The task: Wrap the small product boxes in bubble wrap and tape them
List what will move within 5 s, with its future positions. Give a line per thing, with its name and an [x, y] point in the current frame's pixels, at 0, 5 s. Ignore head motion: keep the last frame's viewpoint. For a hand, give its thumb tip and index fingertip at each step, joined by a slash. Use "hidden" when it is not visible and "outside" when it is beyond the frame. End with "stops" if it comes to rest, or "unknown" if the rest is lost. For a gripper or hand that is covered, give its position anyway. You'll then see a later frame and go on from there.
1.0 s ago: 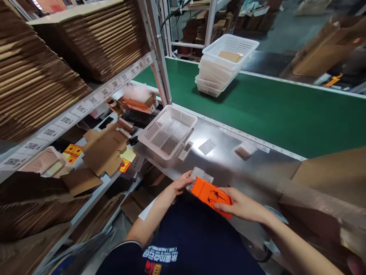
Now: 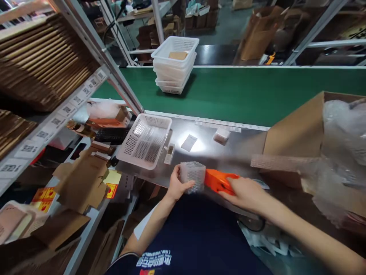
orange tape dispenser: [220, 182] [238, 161]
bubble-wrapped pale green box: [193, 176] [211, 150]
left hand: [194, 181]/[187, 168] [195, 191]/[194, 179]
right hand: [220, 190]/[225, 187] [195, 159]/[195, 157]

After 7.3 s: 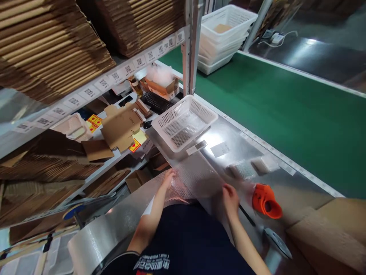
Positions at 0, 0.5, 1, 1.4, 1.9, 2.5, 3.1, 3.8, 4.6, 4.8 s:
bubble wrap sheet: [197, 177] [192, 178] [192, 178] [192, 180] [195, 179] [208, 171] stops
right hand: [220, 188]/[219, 188] [214, 175]/[218, 179] [208, 174]/[209, 175] [204, 171]/[205, 174] [203, 171]/[204, 173] [229, 157]/[230, 159] [230, 156]/[233, 158] [230, 155]/[233, 157] [231, 154]/[234, 154] [228, 174]/[230, 173]

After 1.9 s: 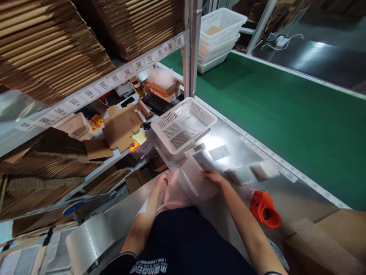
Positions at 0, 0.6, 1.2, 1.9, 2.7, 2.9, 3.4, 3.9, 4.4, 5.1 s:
thin black knife: [240, 217] [240, 217] [240, 217] [240, 217] [240, 217] [240, 217] [240, 217] [240, 217] [235, 208] [178, 170]
bubble wrap sheet: [192, 182] [205, 174] [206, 173] [205, 173] [205, 172] [206, 171] [206, 171] [206, 172] [206, 172] [211, 170]
left hand: [170, 175]/[168, 177] [177, 167]/[177, 167] [178, 168]/[179, 167] [176, 166]/[178, 166] [177, 166]/[181, 167] [177, 166]/[180, 166] [176, 168]/[180, 164] stops
right hand: [200, 174]/[202, 176] [227, 161]/[228, 163] [229, 160]/[232, 162] [229, 159]/[232, 161] [229, 158]/[233, 158] [225, 178]/[228, 177] [202, 194]/[208, 191] [198, 197]/[207, 191] [243, 219]/[241, 216] [180, 179]/[181, 172]

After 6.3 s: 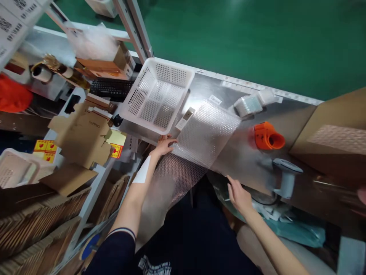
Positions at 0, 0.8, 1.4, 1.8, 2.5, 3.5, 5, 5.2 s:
slim white and brown product box: [185, 118] [185, 118] [185, 118] [185, 118] [204, 119] [207, 124] [217, 122] [216, 123]
thin black knife: [224, 176] [204, 164] [223, 144] [245, 121] [239, 122] [211, 124] [224, 132] [223, 133]
bubble wrap sheet: [207, 134] [207, 132] [209, 145] [212, 159] [217, 153] [212, 157] [208, 152] [206, 152]
right hand: [227, 183]/[224, 175] [206, 166]/[203, 158] unknown

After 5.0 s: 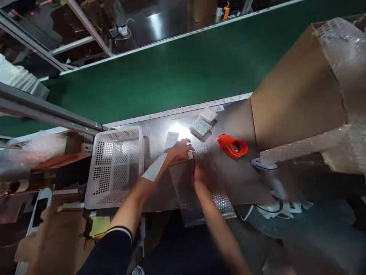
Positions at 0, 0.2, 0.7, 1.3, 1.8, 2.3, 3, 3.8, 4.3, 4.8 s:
slim white and brown product box: [182, 158] [182, 158] [180, 158] [180, 159] [179, 149] [179, 149] [179, 149] [179, 149] [181, 152] [155, 207]
thin black knife: [194, 160] [193, 162] [194, 159] [205, 194] [210, 209] [204, 188] [226, 193] hidden [296, 138] [217, 164]
bubble wrap sheet: [190, 192] [189, 193] [188, 190] [189, 190] [192, 191] [188, 177] [189, 177] [188, 183] stops
bubble wrap offcut: hidden hidden hidden [212, 183] [214, 188] [207, 172] [208, 172] outside outside hidden
left hand: [185, 157]/[193, 151] [186, 159]/[192, 153] [186, 159]/[193, 152] [186, 159]/[192, 152] [205, 186]/[209, 173] [202, 176]/[204, 162] [191, 173]/[184, 159] [178, 164]/[179, 153] [178, 155]/[177, 150] [156, 196]/[160, 199]
right hand: [194, 169]/[194, 161] [196, 169]/[194, 159] [195, 169]/[194, 158] [207, 208]/[205, 193] [212, 224]/[208, 208] [208, 206]/[205, 191] [219, 191]/[220, 196] outside unknown

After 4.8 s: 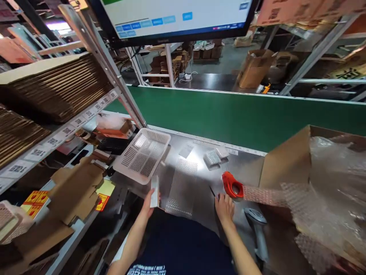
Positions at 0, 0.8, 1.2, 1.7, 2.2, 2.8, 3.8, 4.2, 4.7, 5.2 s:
slim white and brown product box: [154, 192] [136, 227] [145, 185] [184, 166] [187, 164] [182, 167] [178, 172] [178, 172] [180, 172] [178, 177]
bubble wrap sheet: [182, 186] [181, 188] [181, 169] [174, 202] [181, 195] [177, 192] [178, 196] stops
left hand: [157, 186]/[158, 191] [137, 222]/[137, 229] [148, 186]/[147, 183] [182, 168]/[183, 163] [185, 167]/[186, 160] [178, 175]/[182, 167] [176, 164]/[177, 158] [171, 164]/[173, 164] [170, 175]/[173, 175] [173, 180]/[175, 176]
right hand: [216, 194]/[216, 193] [191, 163]/[191, 162] [190, 171]/[188, 171] [176, 243]/[172, 240] [169, 244]/[173, 245] [187, 172]/[185, 165] [191, 164]/[190, 163] [189, 167]/[187, 167] [187, 179]/[184, 177] [182, 182]/[180, 175]

